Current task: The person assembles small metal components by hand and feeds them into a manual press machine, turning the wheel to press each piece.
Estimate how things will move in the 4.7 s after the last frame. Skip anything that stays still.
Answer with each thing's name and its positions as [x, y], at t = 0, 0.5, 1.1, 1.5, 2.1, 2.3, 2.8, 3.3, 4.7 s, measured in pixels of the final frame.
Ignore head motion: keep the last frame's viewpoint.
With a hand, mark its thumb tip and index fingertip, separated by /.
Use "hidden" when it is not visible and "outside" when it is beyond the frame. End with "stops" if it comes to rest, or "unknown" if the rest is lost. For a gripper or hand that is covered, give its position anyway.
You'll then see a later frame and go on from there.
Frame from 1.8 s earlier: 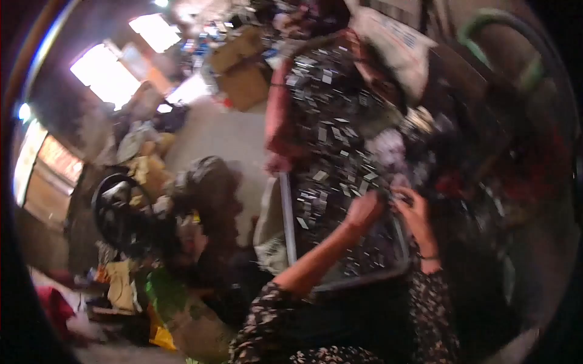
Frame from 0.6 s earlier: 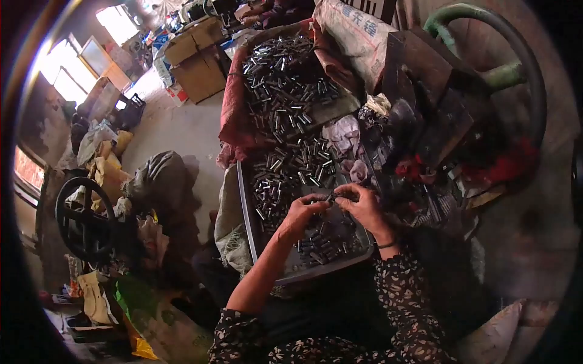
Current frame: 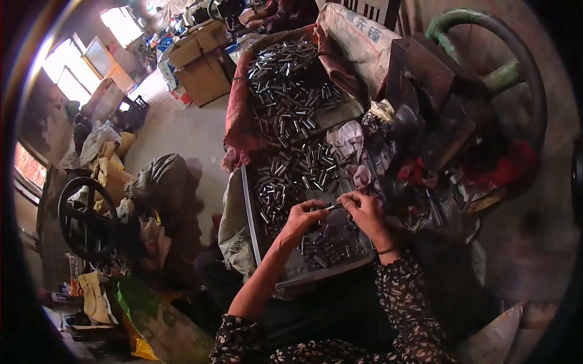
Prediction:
handful of small metal tubes: [313, 218] [309, 219] [306, 220] [312, 219] [308, 221] [309, 223] [306, 227] [322, 230] [366, 170]
small metal pin assembly: [333, 207] [329, 206] [327, 206] [332, 207] [327, 210] [326, 211] [327, 214] [345, 223] [385, 161]
left hand: [326, 211]/[326, 206] [324, 210]/[326, 207] [317, 209]/[320, 205] [324, 212]/[324, 207] [321, 216]/[320, 210] [322, 215]/[321, 209] [323, 219]/[323, 218] [340, 221]/[340, 222] [384, 160]/[380, 162]
right hand: [342, 200]/[342, 198] [337, 202]/[336, 199] [338, 202]/[337, 198] [341, 198]/[339, 198] [334, 203]/[331, 205] [332, 206]/[330, 206] [331, 208]/[329, 207] [378, 214]/[382, 198] [526, 103]/[533, 101]

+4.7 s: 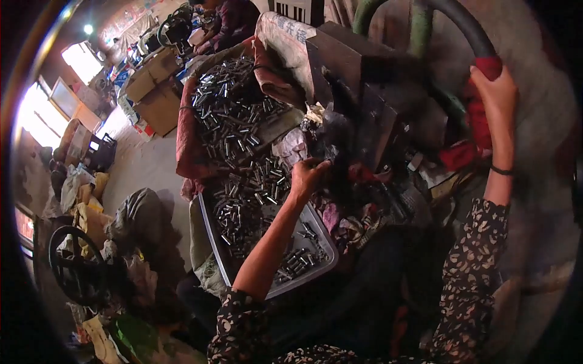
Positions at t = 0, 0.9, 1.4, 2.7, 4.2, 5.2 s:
handful of small metal tubes: [312, 177] [253, 227] [282, 222] [273, 231] [299, 189] [312, 175]
small metal pin assembly: hidden hidden [306, 199] [293, 220] [316, 175] [331, 160]
left hand: [328, 163]/[325, 166] [247, 208]/[257, 208] [291, 219]/[294, 213] [288, 226]/[289, 219] [314, 175]/[314, 182] [327, 165]/[322, 169]
right hand: [473, 68]/[483, 64] [292, 245]/[288, 242] [307, 204]/[307, 195] [298, 213]/[298, 214] [470, 113]/[487, 109] [472, 117]/[499, 111]

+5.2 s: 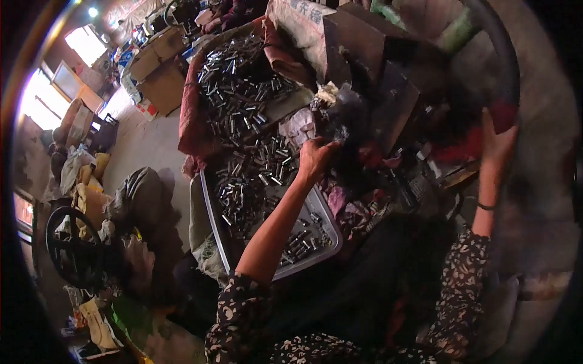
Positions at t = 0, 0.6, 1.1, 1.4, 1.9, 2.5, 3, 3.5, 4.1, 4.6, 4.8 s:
green press handwheel with red cloth grip: [446, 56] [431, 54] stops
handful of small metal tubes: [320, 157] [241, 205] [252, 240] [241, 243] [219, 240] [235, 242] [280, 207] [262, 210] [292, 200] [282, 197] [274, 202]
small metal pin assembly: hidden hidden hidden hidden hidden hidden [298, 186] [295, 181] [303, 180] [306, 177] [297, 184]
left hand: [336, 147]/[330, 150] [231, 188]/[244, 183] [243, 223]/[260, 221] [228, 227]/[242, 223] [203, 226]/[215, 223] [231, 221]/[243, 218] [288, 199]/[284, 201] [268, 193]/[276, 188] [301, 202]/[297, 200] [292, 198]/[287, 199] [281, 192]/[285, 192]
right hand: [487, 110]/[513, 108] [286, 238]/[279, 235] [268, 239]/[264, 231] [276, 201]/[269, 196] [276, 217]/[270, 217] [295, 186]/[289, 181] [297, 191]/[294, 180] [301, 184]/[299, 177] [307, 185]/[304, 179] [309, 179]/[308, 175] [301, 181]/[302, 180]

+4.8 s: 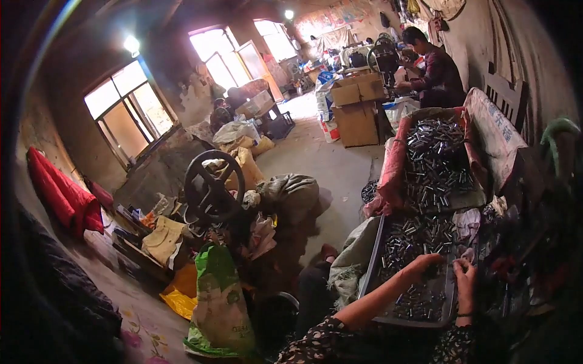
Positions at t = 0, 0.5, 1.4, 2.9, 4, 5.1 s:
green press handwheel with red cloth grip: [563, 194] [563, 194] [563, 194] [563, 194] [572, 201] [567, 196]
handful of small metal tubes: [431, 268] [432, 270] [430, 272] [427, 275] [461, 270] [476, 250]
small metal pin assembly: [453, 263] [451, 262] [448, 265] [444, 267] [474, 265] hidden
left hand: [441, 263]/[441, 264] [441, 264]/[442, 268] [439, 265]/[439, 271] [444, 268]/[442, 272] [473, 269]/[468, 270] [489, 244]/[485, 249]

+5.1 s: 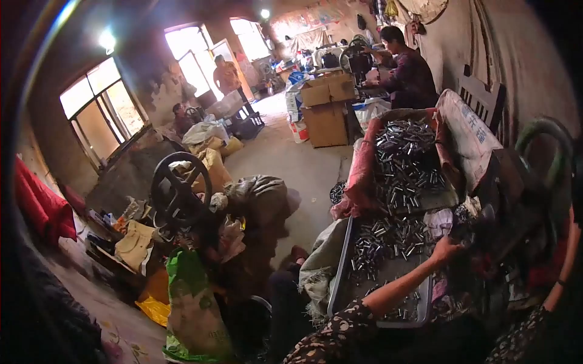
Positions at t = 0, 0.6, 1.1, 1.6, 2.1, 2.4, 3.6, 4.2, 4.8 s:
handful of small metal tubes: [449, 250] [436, 252] [371, 255] [381, 263] [392, 278] stops
small metal pin assembly: hidden hidden hidden [419, 258] [426, 264] [420, 269] [418, 265] [412, 269] [409, 271]
left hand: [463, 244]/[459, 248] [451, 246]/[449, 245] [367, 237]/[375, 241] [385, 248]/[391, 247] [396, 281]/[398, 278] [397, 280]/[400, 277] [405, 267]/[408, 266] [405, 270]/[407, 271] [404, 274]/[408, 273]

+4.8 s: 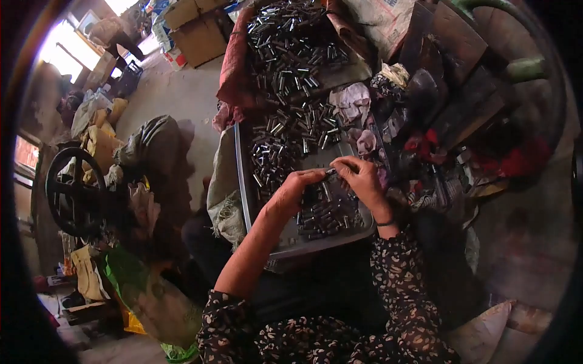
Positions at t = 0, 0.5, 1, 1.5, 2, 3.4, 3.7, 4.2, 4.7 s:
left hand: [324, 177]/[329, 174] [326, 177]/[326, 175] [325, 181]/[325, 182] [324, 180]/[323, 185] [323, 179]/[324, 183] [325, 179]/[326, 182] [326, 178]/[326, 179] [319, 178]/[323, 178] [319, 178]/[321, 181]

